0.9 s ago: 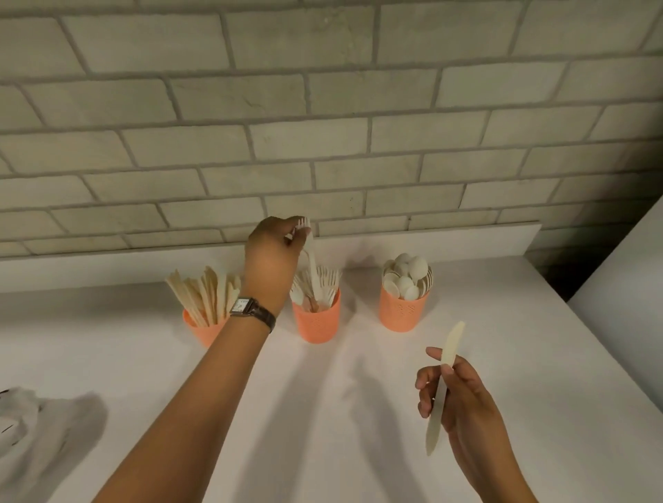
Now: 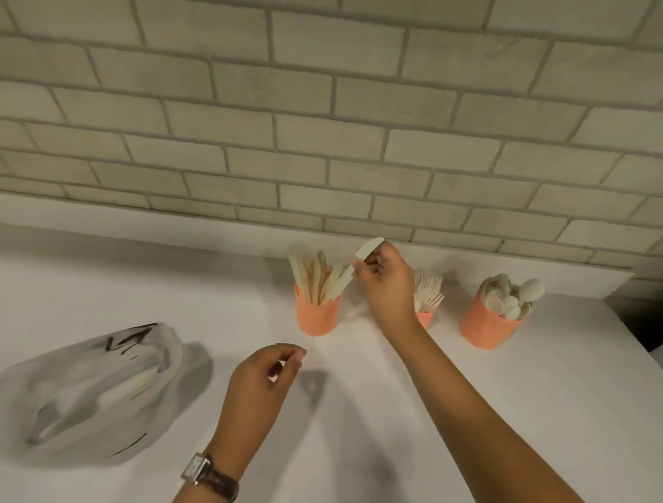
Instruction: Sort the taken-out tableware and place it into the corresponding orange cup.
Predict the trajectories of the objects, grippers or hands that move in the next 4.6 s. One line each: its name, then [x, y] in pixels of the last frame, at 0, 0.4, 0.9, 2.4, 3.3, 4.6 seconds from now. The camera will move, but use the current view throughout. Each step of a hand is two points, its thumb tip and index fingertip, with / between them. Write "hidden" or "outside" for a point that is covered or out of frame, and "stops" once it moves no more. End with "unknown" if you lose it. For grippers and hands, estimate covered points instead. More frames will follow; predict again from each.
cream plastic knife: [350, 270] [326, 283] hidden hidden hidden hidden
translucent plastic packaging bag: [93, 394] [93, 394] [93, 394] [114, 415] [120, 394] [100, 394]
bunch of cream plastic knives: [129, 389] [129, 389] [129, 389] [129, 400] [196, 406] [521, 493]
left hand: [298, 356]/[309, 356] [244, 385]/[255, 389] [68, 388]/[88, 390] outside/[37, 350] [58, 405]/[66, 337] [486, 451]/[481, 450]
right hand: [355, 261]/[358, 260] [316, 299]/[324, 301] [259, 359]/[262, 366] [128, 400]/[120, 398] [199, 352]/[198, 355] [536, 436]/[507, 443]

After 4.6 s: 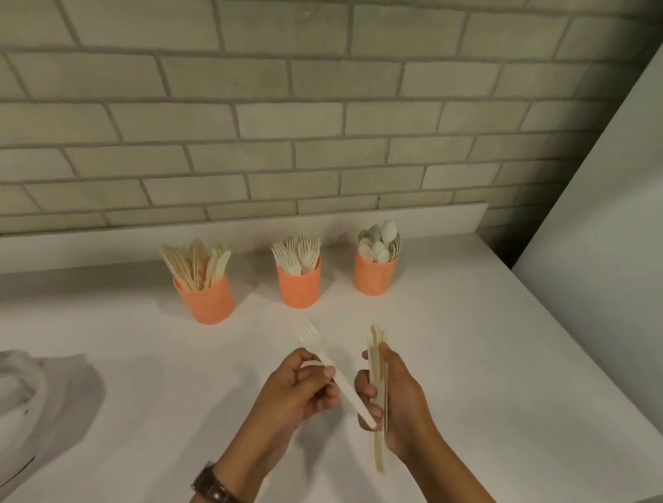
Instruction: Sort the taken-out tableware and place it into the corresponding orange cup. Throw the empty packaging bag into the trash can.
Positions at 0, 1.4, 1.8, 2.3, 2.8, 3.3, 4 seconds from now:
translucent plastic packaging bag: [23, 415] [23, 415] [23, 415] [23, 415] [23, 415] [23, 415] [113, 450]
bunch of cream plastic knives: [377, 399] [388, 308] [257, 276] [151, 247] [166, 267] hidden hidden
left hand: [331, 371]/[327, 372] [272, 252]/[274, 241] [160, 317]/[171, 308] [78, 356]/[88, 348] [69, 359]/[75, 350] outside outside
right hand: [379, 348]/[358, 362] [388, 320]/[371, 305] [276, 280]/[271, 271] [174, 242]/[173, 237] [181, 282]/[189, 290] outside [49, 463]/[40, 441]

